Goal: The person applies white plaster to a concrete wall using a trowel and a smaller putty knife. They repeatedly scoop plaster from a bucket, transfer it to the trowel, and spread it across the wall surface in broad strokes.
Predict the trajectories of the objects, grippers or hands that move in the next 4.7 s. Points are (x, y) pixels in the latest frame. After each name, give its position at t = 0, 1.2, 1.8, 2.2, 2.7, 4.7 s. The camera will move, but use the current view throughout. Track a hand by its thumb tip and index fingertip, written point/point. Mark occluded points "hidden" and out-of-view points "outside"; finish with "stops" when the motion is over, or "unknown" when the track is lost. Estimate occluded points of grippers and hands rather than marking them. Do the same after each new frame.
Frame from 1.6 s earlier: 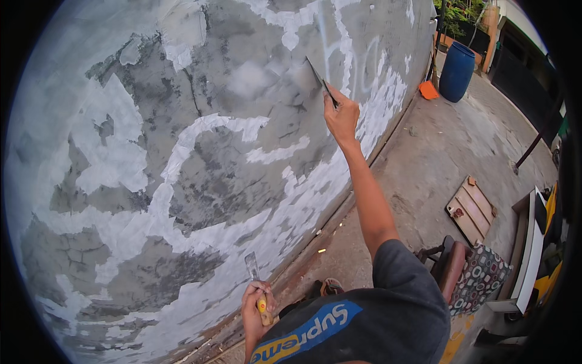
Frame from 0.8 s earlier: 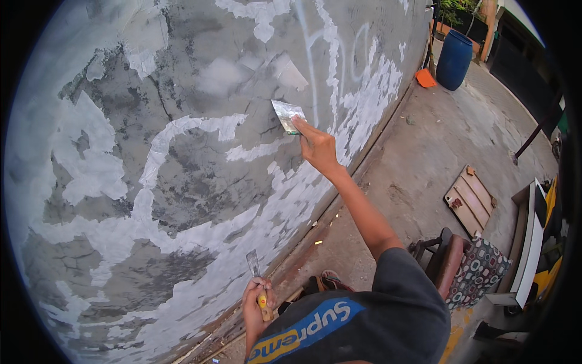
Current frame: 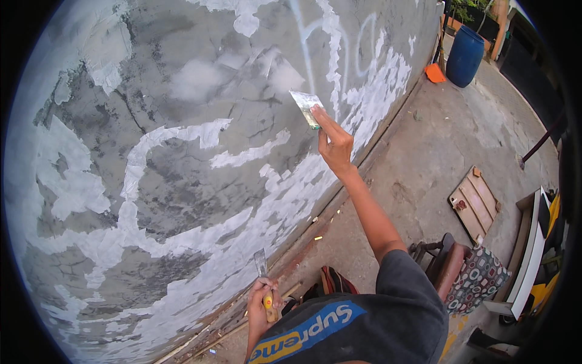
wide rectangular metal trowel: (308, 108) (292, 111) (331, 76) (301, 83) (327, 76) (318, 99)
yellow-handled putty knife: (265, 283) (279, 279) (272, 281) (279, 276) (274, 281) (287, 276)
left hand: (265, 287)/(269, 285) (280, 281)/(284, 280) (272, 283)/(275, 282) (280, 279)/(285, 277) (275, 284)/(279, 283) (287, 278)/(292, 276)
right hand: (322, 126)/(314, 108) (313, 120)/(306, 104) (330, 89)/(333, 76) (308, 96)/(311, 86) (323, 88)/(327, 76) (328, 108)/(328, 92)

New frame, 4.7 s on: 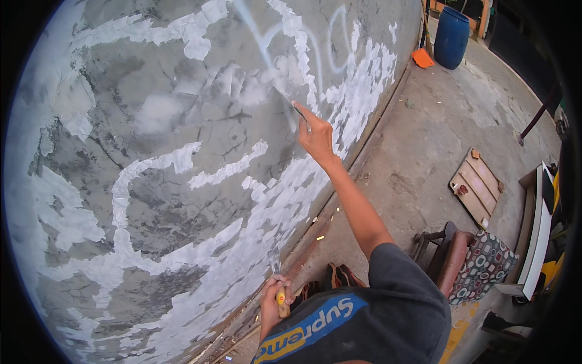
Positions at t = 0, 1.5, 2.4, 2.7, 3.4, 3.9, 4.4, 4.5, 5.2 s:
wide rectangular metal trowel: (291, 103) (283, 47) (257, 68) (282, 41) (267, 247) (274, 268) (234, 318) (236, 320) (240, 330)
yellow-handled putty knife: (278, 281) (269, 276) (281, 269) (279, 275) (300, 262) (293, 293) (286, 306) (279, 317) (273, 324)
left hand: (278, 283)/(283, 281) (270, 277)/(276, 275) (283, 272)/(287, 269) (281, 274)/(284, 272) (283, 255)/(294, 247) (271, 284)/(282, 278) (237, 329)/(241, 319) (240, 332)/(246, 323) (245, 341)/(250, 332)
right hand: (303, 110)/(300, 95) (268, 70)/(276, 50) (276, 83)/(271, 63) (283, 56)/(283, 41) (277, 252)/(280, 249) (284, 291)/(280, 286) (299, 314)/(293, 301) (293, 322)/(285, 312) (285, 329)/(279, 323)

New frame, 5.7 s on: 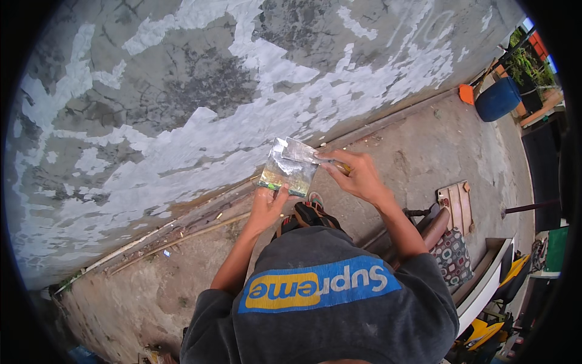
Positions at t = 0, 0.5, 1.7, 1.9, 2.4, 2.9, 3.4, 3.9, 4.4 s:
wide rectangular metal trowel: (288, 169) (280, 158) (268, 164) (268, 163) (270, 169) (252, 152) (259, 160) (272, 163) (293, 163)
yellow-handled putty knife: (315, 158) (331, 156) (307, 157) (313, 164) (304, 159) (336, 133) (305, 163) (291, 151) (342, 173)
left hand: (286, 187)/(289, 178) (276, 170)/(283, 166) (267, 174)/(271, 168) (267, 174)/(273, 172) (270, 180)/(275, 179) (235, 171)/(253, 147) (253, 164)/(257, 159) (264, 167)/(265, 161) (291, 166)/(289, 162)
right hand: (326, 166)/(322, 155) (344, 162)/(340, 154) (317, 163)/(313, 154) (323, 170)/(319, 162) (315, 166)/(311, 157) (343, 151)/(339, 140) (319, 172)/(315, 162) (307, 159)/(306, 147) (353, 186)/(348, 178)

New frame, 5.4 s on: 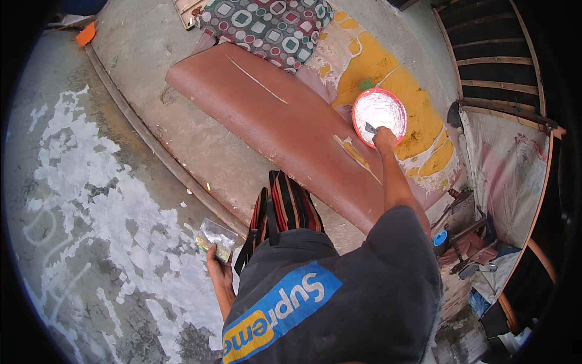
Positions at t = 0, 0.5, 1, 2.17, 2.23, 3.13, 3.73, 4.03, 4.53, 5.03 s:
wide rectangular metal trowel: (216, 240) (216, 235) (220, 228) (170, 236) (167, 237) (167, 253) (175, 262) (167, 268) (160, 272) (149, 280)
yellow-handled putty knife: (374, 130) (365, 129) (378, 122) (200, 198) (190, 203) (165, 228) (149, 249) (147, 254) (145, 258) (126, 255)
left hand: (211, 245)/(212, 241) (212, 240)/(211, 235) (215, 233)/(213, 227) (170, 253)/(162, 228) (167, 255)/(159, 229) (166, 268)/(159, 245) (169, 267)/(166, 245) (164, 275)/(161, 253) (165, 278)/(157, 259) (161, 289)/(149, 267)
right hand: (378, 136)/(378, 134) (369, 132)/(368, 132) (381, 125)/(380, 123) (221, 181)/(194, 200) (212, 189)/(186, 198) (172, 222)/(159, 219) (169, 228)/(148, 258) (169, 237)/(147, 265) (174, 245)/(149, 269) (152, 255)/(126, 257)

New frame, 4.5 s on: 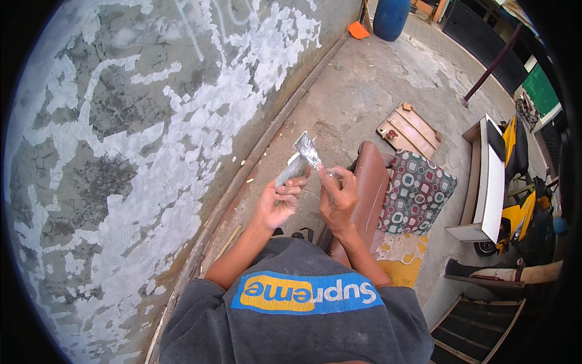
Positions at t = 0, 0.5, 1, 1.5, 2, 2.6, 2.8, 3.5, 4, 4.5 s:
wide rectangular metal trowel: (292, 170) (284, 158) (269, 148) (270, 175) (223, 175) (187, 138) (188, 122) (170, 41) (191, 40) (172, 42)
yellow-handled putty knife: (315, 161) (334, 152) (318, 159) (288, 202) (239, 198) (177, 164) (173, 160) (172, 180) (176, 169) (174, 176)
left hand: (287, 174)/(308, 170) (277, 169)/(299, 161) (263, 161)/(279, 149) (262, 185)/(273, 179) (221, 181)/(224, 176) (178, 152)/(184, 153) (176, 150)/(181, 150) (180, 181)/(182, 180) (184, 174)/(186, 171) (181, 181)/(183, 178)
right hand: (324, 185)/(318, 167) (335, 173)/(337, 153) (322, 178)/(324, 162) (287, 192)/(283, 185) (236, 204)/(235, 194) (185, 149)/(187, 144) (186, 129)/(188, 126) (171, 51)/(174, 40) (189, 48)/(194, 47) (168, 49)/(173, 45)

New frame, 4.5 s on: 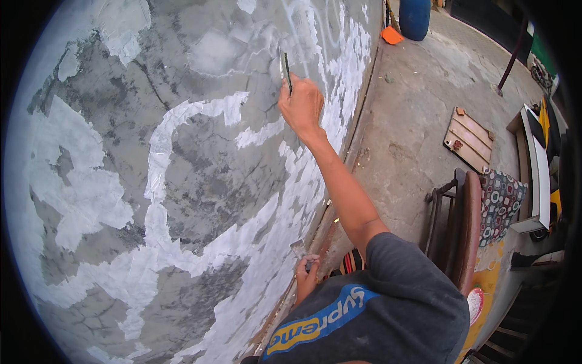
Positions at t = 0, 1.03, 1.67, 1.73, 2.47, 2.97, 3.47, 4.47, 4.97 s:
wide rectangular metal trowel: (286, 72) (282, 57) (261, 37) (253, 39) (286, 39) (300, 21) (259, 59) (236, 16) outside
yellow-handled putty knife: (304, 258) (307, 265) (314, 255) (314, 257) (310, 256) (315, 253) (320, 250) (317, 252) (313, 254)
left hand: (316, 262)/(317, 257) (318, 268)/(319, 264) (326, 261)/(327, 258) (326, 263)/(326, 259) (323, 261)/(325, 257) (327, 258)/(328, 254) (333, 256)/(334, 252) (330, 257)/(329, 252) (326, 258)/(326, 254)
right hand: (282, 83)/(285, 77) (280, 68)/(283, 63) (264, 59)/(267, 41) (251, 70)/(251, 49) (282, 50)/(286, 58) (296, 34)/(297, 34) (279, 67)/(275, 57) (236, 35)/(238, 28) (249, 8)/outside

